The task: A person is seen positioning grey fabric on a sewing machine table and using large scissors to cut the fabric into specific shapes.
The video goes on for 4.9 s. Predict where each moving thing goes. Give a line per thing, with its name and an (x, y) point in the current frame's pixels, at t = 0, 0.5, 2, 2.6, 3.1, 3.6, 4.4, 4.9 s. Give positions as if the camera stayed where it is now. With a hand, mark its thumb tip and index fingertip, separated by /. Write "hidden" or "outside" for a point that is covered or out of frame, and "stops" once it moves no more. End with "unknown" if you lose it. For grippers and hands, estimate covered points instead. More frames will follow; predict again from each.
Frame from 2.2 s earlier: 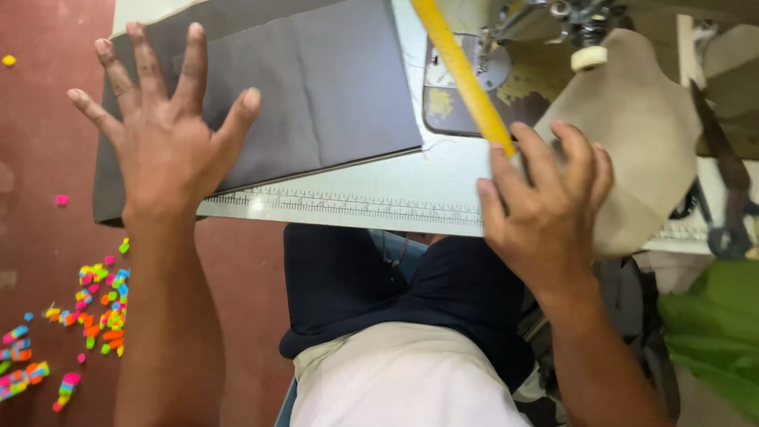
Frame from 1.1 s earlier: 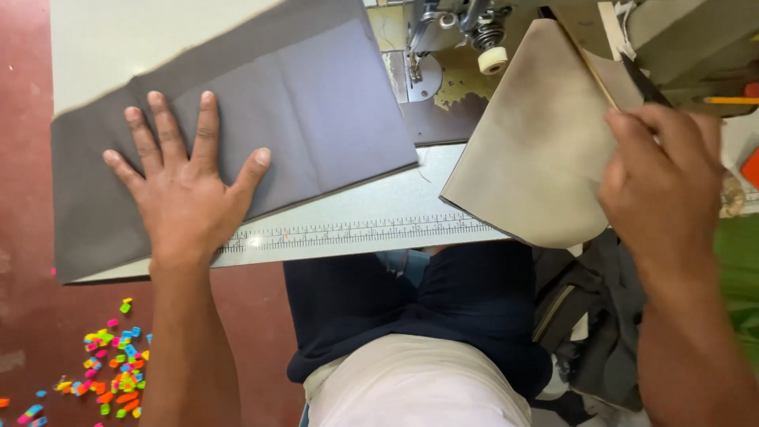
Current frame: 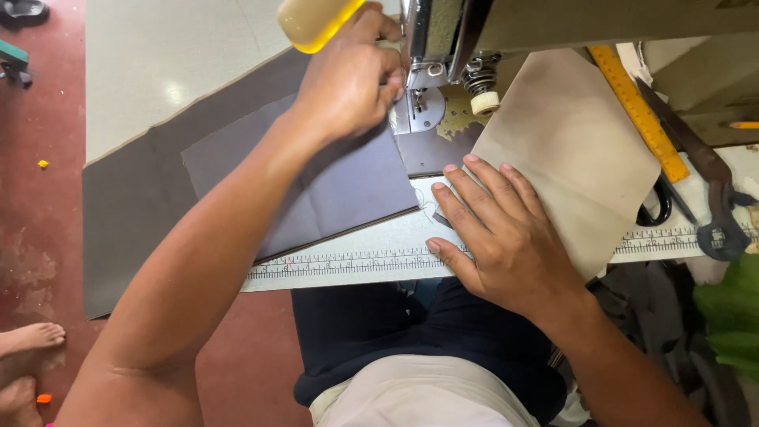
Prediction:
folded grey fabric with patch: (243, 166) (245, 178) hidden (267, 153) (277, 123) (254, 125) (277, 111) (253, 138)
beige fabric piece: (569, 160) (555, 144) (558, 155) (574, 145) (577, 143) (559, 143) (556, 170) (556, 170)
large tailor's scissors: (702, 160) (702, 160) (702, 160) (702, 160) (702, 160) (727, 165) (751, 170) (647, 241)
left hand: (396, 79)/(389, 86) (411, 145)/(398, 146) unknown
right hand: (430, 238)/(438, 192) (474, 225)/(486, 184) (439, 219)/(438, 191) (487, 211)/(470, 173) (492, 191)/(486, 156) (452, 177)/(449, 146) (741, 219)/(747, 189) unknown

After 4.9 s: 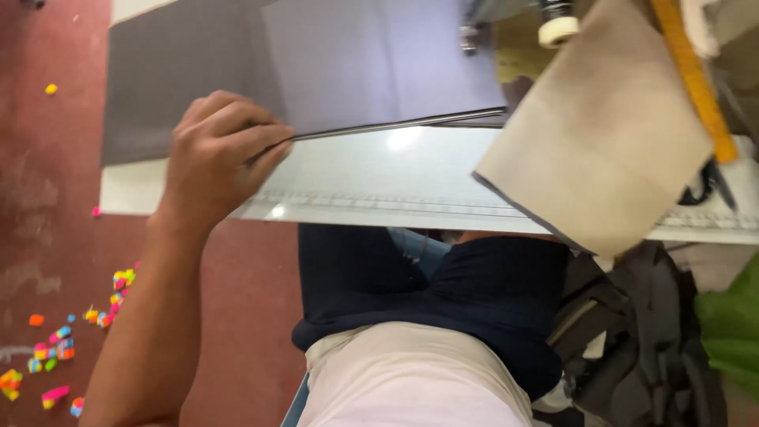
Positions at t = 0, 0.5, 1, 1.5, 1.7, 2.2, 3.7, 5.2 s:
large tailor's scissors: (702, 206) (592, 261) (112, 201) (56, 183) (36, 182) outside hidden hidden
left hand: (292, 135)/(287, 136) (294, 137)/(290, 138) (288, 146)/(298, 146) (294, 137)/(293, 142) (297, 138)/(293, 137) (283, 137)/(280, 141) (475, 94)/(462, 112) (460, 78)/(459, 103)

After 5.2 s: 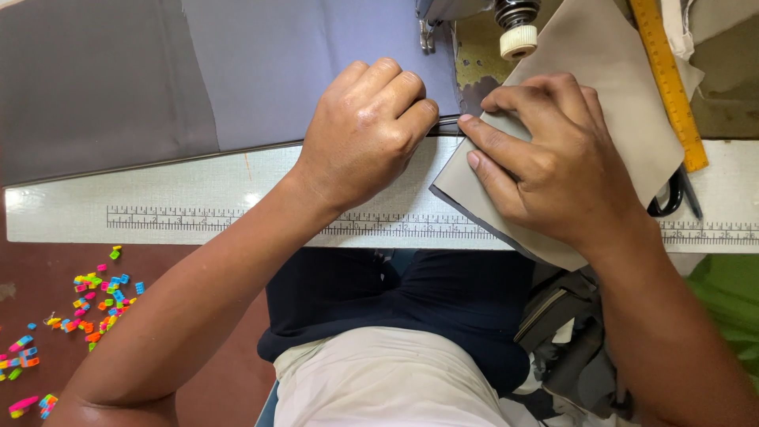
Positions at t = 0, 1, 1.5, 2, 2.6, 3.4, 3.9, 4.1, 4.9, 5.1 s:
folded grey fabric with patch: (219, 65) (212, 80) (210, 81) (205, 78) (225, 56) (256, 35) (223, 46) (215, 40) (200, 1) (200, 1)
left hand: (410, 91)/(410, 119) (404, 98)/(406, 124) (410, 100)/(409, 123) (408, 108)/(401, 134) (246, 119)/(216, 27) (273, 70)/(258, 1) (397, 86)/(389, 35) (407, 103)/(395, 46) (409, 88)/(418, 8) (409, 87)/(419, 14)
right hand: (471, 147)/(464, 123) (456, 99)/(463, 115) (456, 95)/(480, 123) (438, 156)/(443, 122) (431, 175)/(440, 115) (428, 165)/(445, 104) (423, 168)/(442, 103) (423, 166)/(438, 103) (428, 152)/(436, 88) (427, 150)/(435, 85)

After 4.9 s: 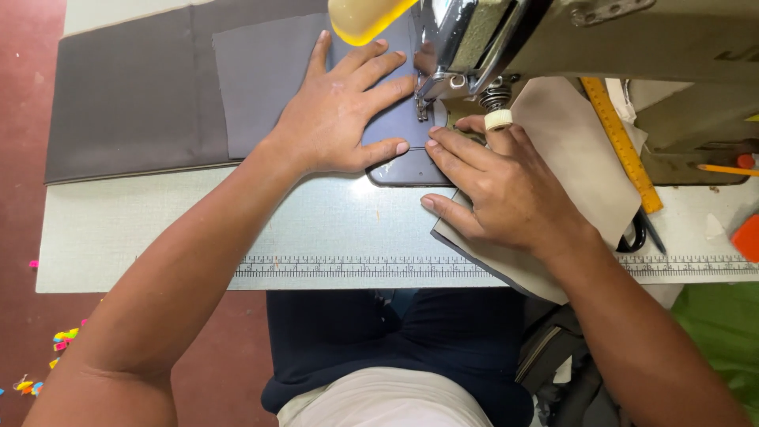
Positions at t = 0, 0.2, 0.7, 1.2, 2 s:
folded grey fabric with patch: (243, 83) (242, 82) (237, 87) (286, 74) (234, 82)
right hand: (427, 197)/(431, 145) (426, 195)/(430, 143) (470, 209)/(478, 154) outside unknown

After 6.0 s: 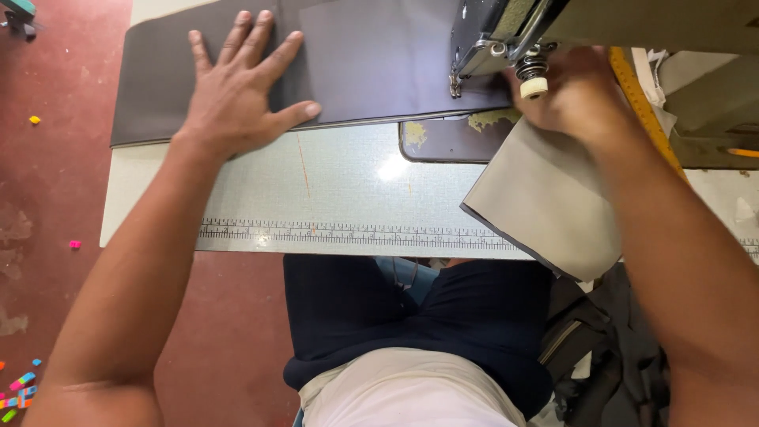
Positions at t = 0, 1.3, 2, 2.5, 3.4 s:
folded grey fabric with patch: (326, 59) (386, 69) (391, 59) (393, 65) (396, 59)
left hand: (320, 104)/(301, 31) (437, 110)/(426, 39) (428, 131)/(428, 121) (396, 122)/(410, 137) (441, 130)/(416, 127)
right hand: (526, 70)/(552, 81) (625, 84)/(647, 66) (625, 103)/(637, 91) (636, 108)/(637, 95) (465, 185)/(470, 130)

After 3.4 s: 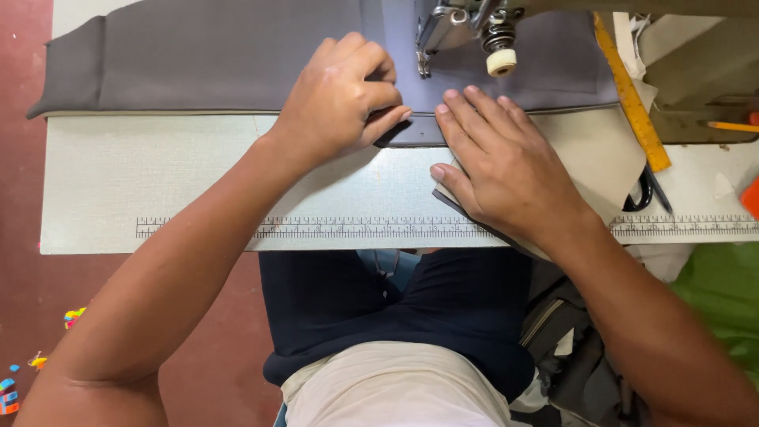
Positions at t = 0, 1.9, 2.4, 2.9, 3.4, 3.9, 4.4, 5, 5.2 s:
folded grey fabric with patch: (356, 30) (362, 36) (358, 24) (207, 89) (187, 81) (191, 132) (198, 136) (183, 123) (183, 123)
beige fabric piece: (563, 160) (563, 160) (563, 160) (563, 160) (563, 160) (517, 144) (534, 122) (487, 137) (483, 137)
left hand: (410, 109)/(384, 107) (395, 9)/outside (384, 40)/outside (248, 143)/(188, 114) (276, 156)/(245, 90) (280, 147)/(270, 91) (286, 150)/(256, 83) (463, 252)/(465, 171) (482, 257)/(469, 174)

